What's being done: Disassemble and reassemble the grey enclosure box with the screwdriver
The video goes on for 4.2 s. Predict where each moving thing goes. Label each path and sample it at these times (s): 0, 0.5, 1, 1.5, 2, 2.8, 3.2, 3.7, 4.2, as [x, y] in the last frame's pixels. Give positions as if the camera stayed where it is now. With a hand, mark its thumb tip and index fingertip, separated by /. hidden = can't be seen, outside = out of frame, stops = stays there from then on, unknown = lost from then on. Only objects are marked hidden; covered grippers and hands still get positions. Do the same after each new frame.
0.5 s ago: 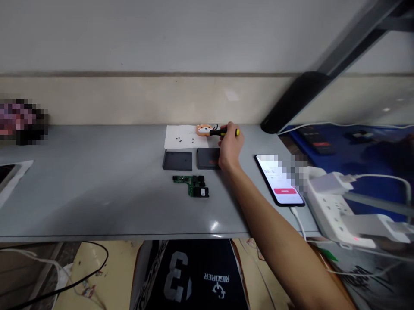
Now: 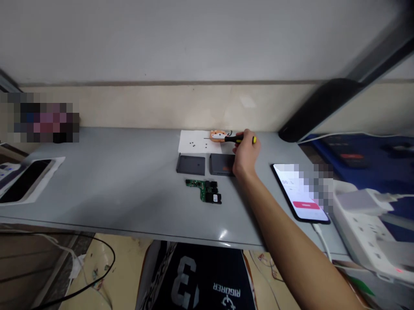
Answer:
black and yellow screwdriver: [234, 139] [235, 139] [252, 133] [221, 186] [216, 178] [213, 163] [214, 161] [215, 159] [213, 164]
green circuit board: [206, 190] [206, 190] [206, 190] [206, 190] [201, 182] [197, 163] stops
right hand: [247, 130]/[238, 136] [249, 130]/[240, 135] [269, 113]/[254, 130] [214, 204]/[206, 183] [211, 191]/[202, 179] [207, 169]/[201, 162] [209, 166]/[202, 160] [208, 164]/[203, 157] [203, 170]/[199, 160]

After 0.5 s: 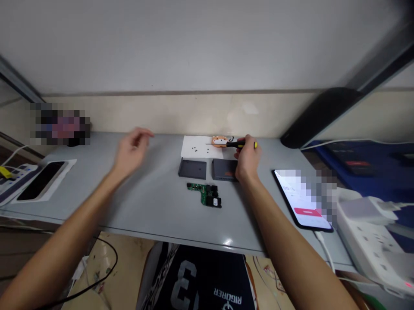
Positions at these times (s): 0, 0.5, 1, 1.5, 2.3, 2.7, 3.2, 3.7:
black and yellow screwdriver: [235, 145] [250, 140] [220, 190] [216, 182] [213, 168] [214, 166] [215, 164] [213, 169]
green circuit board: [206, 194] [206, 194] [206, 194] [201, 186] [198, 167] stops
right hand: [248, 136]/[239, 141] [265, 122]/[252, 137] [213, 207]/[206, 187] [210, 195]/[202, 183] [207, 174]/[201, 167] [209, 170]/[203, 165] [208, 169]/[203, 162] [203, 175]/[200, 164]

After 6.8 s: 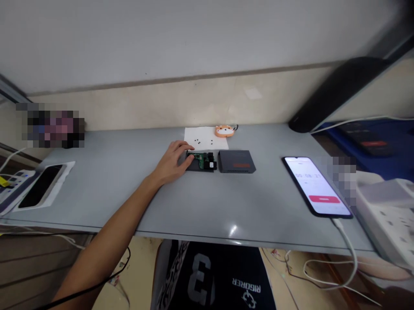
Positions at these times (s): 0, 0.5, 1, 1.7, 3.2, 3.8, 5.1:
black and yellow screwdriver: hidden hidden [254, 116] [235, 130] [231, 134] [231, 134] [220, 133]
left hand: [192, 156]/[195, 152] [193, 158]/[195, 152] [207, 168]/[209, 153] [207, 170]/[211, 153] [203, 160]/[204, 159] [208, 169]/[211, 154] [209, 170]/[210, 153]

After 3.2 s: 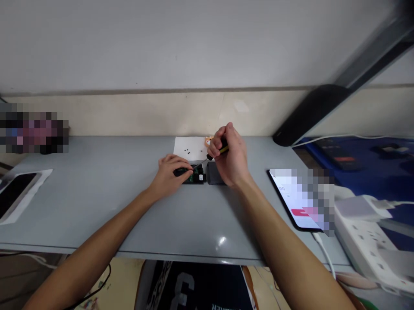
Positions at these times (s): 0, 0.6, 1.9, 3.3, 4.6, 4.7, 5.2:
black and yellow screwdriver: [217, 150] [217, 150] [206, 148] [205, 152] [213, 150] [213, 150] [213, 155]
left hand: [192, 171]/[192, 171] [196, 181]/[199, 165] [197, 182]/[199, 165] [199, 183]/[199, 171] [199, 182]/[199, 174] stops
right hand: [229, 120]/[221, 137] [219, 126]/[211, 142] [198, 125]/[202, 144] [210, 134]/[207, 141] [218, 126]/[217, 136] [220, 125]/[215, 134] [220, 127]/[214, 146]

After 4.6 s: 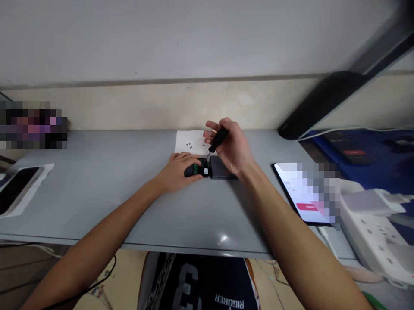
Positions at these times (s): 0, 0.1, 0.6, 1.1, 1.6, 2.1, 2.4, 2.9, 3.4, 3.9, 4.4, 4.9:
right hand: [223, 116]/[222, 128] [225, 115]/[220, 125] [226, 116]/[219, 138] [230, 116]/[220, 133] [220, 120]/[220, 134] [218, 120]/[218, 132] [228, 111]/[211, 120] [225, 114]/[221, 135] [215, 123]/[219, 131] [217, 122]/[220, 132] [220, 121]/[219, 130] [221, 118]/[216, 130]

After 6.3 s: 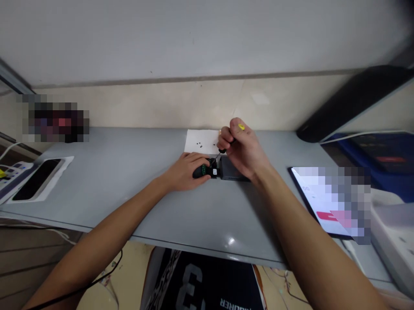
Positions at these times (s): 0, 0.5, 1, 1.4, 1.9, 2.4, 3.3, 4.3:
right hand: [234, 118]/[235, 133] [234, 119]/[236, 133] [242, 112]/[231, 135] [249, 107]/[230, 132] [239, 112]/[233, 129] [245, 109]/[230, 129] [248, 110]/[234, 132] [237, 116]/[233, 128]

